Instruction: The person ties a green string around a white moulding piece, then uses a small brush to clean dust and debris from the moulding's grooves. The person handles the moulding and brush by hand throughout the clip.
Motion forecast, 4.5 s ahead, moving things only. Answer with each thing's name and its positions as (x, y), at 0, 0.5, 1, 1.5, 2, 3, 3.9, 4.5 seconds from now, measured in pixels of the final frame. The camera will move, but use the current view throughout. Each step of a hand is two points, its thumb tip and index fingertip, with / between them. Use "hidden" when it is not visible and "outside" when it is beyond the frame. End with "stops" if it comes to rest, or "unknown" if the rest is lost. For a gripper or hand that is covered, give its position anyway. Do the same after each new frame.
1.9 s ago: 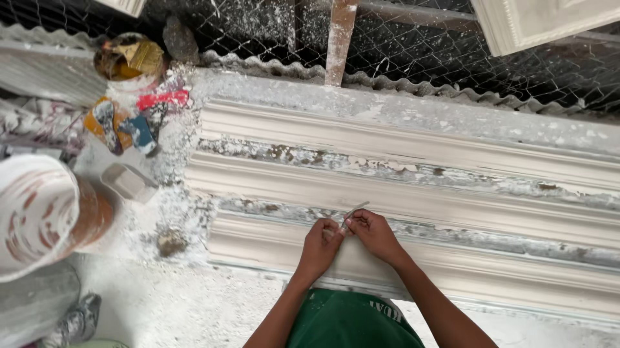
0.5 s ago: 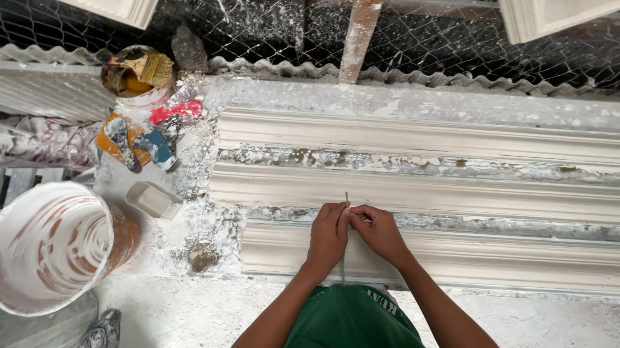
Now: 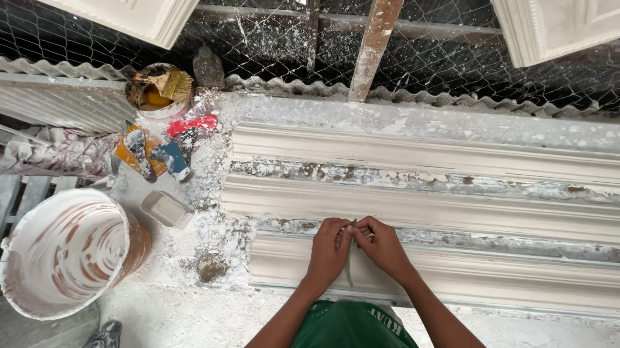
green string (main length): (350, 246) (352, 252) (364, 254) (367, 262) (364, 260) (363, 253) (378, 244) (362, 249)
left hand: (350, 229)/(351, 223) (350, 233)/(351, 229) (361, 235)/(361, 234) (365, 240)/(365, 237) (361, 236)/(363, 234) (363, 235)/(361, 233) (320, 206)/(313, 192) (360, 230)/(361, 224)
right hand: (352, 229)/(353, 232) (358, 236)/(357, 235) (367, 241)/(368, 243) (370, 247)/(374, 248) (369, 237)/(366, 238) (364, 235)/(368, 237) (391, 227)/(387, 229) (367, 230)/(365, 232)

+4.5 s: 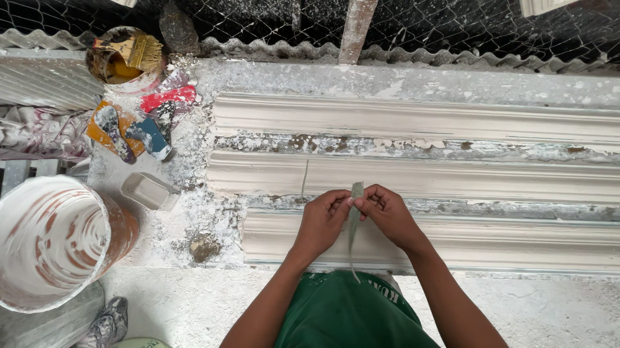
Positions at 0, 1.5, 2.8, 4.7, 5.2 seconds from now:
green string (main length): (354, 220) (355, 228) (371, 207) (362, 202) (418, 203)
green string strand: hidden hidden hidden (341, 202) (316, 188)
left hand: (350, 201)/(352, 195) (355, 208)/(355, 201) (358, 202)/(363, 190) (336, 195)/(334, 192) (296, 178)/(281, 164)
right hand: (358, 200)/(357, 203) (361, 206)/(357, 206) (375, 199)/(377, 200) (366, 206)/(365, 207) (457, 179)/(454, 185)

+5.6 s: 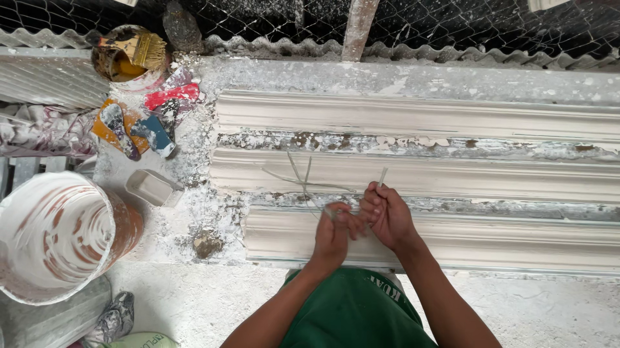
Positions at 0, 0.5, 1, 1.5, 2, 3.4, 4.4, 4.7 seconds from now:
green string (main length): (368, 205) (358, 194) (369, 207) (401, 207) (466, 174) (481, 203) (476, 193) (473, 190)
left hand: (346, 215)/(356, 213) (353, 204)/(361, 217) (356, 207)/(354, 196) (385, 212)/(393, 204) (456, 198)/(451, 197) (476, 193)/(477, 197) (480, 195)/(482, 194) (472, 189)/(471, 191)
right hand: (378, 188)/(372, 190) (365, 193)/(346, 195) (367, 196)/(357, 203) (414, 207)/(405, 204) (457, 189)/(439, 189) (487, 196)/(487, 194) (478, 191)/(474, 186) (475, 195)/(470, 186)

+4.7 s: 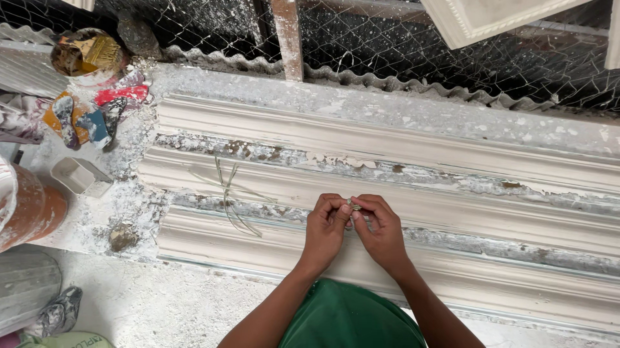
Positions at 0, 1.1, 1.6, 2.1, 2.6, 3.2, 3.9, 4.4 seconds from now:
green string (main length): (354, 208) (355, 212) (356, 220) (347, 215) (343, 212) (354, 226) (344, 227) (334, 215)
left hand: (349, 207)/(352, 209) (356, 218)/(353, 210) (347, 218)/(349, 230) (340, 222)/(346, 218) (336, 216)/(345, 212) (349, 237)/(347, 238) (332, 234)/(342, 235) (327, 211)/(323, 211)
right hand: (357, 214)/(353, 204) (374, 210)/(373, 204) (365, 219)/(358, 224) (360, 216)/(354, 218) (360, 228)/(362, 230) (369, 216)/(371, 218) (364, 219)/(366, 222) (352, 219)/(354, 220)

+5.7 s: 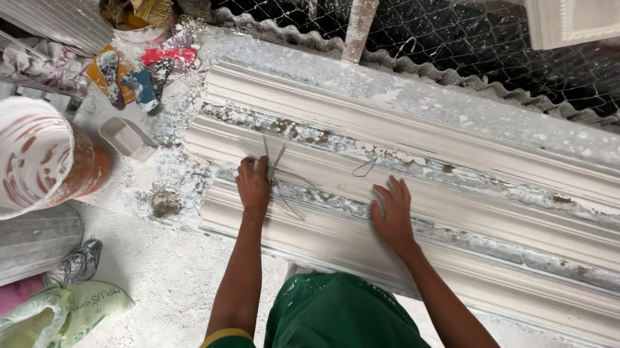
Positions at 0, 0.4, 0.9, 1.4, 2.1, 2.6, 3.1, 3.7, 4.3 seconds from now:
green string strand: (275, 170) (300, 185) (323, 188) (336, 189) (320, 183) (311, 191) (343, 171) (326, 170) (316, 206)
left hand: (264, 173)/(264, 159) (290, 192)/(297, 181) (316, 194)/(328, 193) (324, 182)/(330, 189) (330, 172)/(323, 170) (299, 190)/(311, 184) (319, 186)/(322, 186) (317, 207)/(318, 200) (319, 219)/(324, 220)
right hand: (374, 203)/(376, 189) (324, 184)/(315, 179) (355, 172)/(345, 178) (384, 158)/(372, 162) (340, 171)/(326, 172) (333, 200)/(328, 202) (328, 190)/(319, 186) (331, 194)/(328, 198) (329, 220)/(326, 222)

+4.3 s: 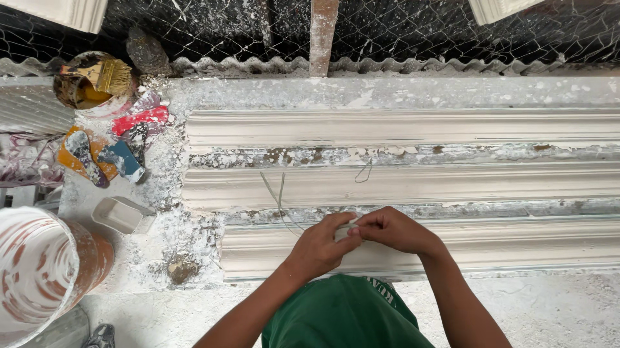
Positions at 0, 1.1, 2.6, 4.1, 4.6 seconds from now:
green string strand: (349, 226) (350, 208) (348, 206) (342, 206) (359, 220)
left hand: (351, 237)/(357, 236) (346, 215)/(348, 209) (347, 214)/(345, 206) (337, 208)/(342, 204) (352, 233)/(357, 237)
right hand: (355, 232)/(352, 235) (355, 213)/(355, 210) (365, 202)/(363, 197) (362, 221)/(364, 223) (373, 203)/(373, 204)

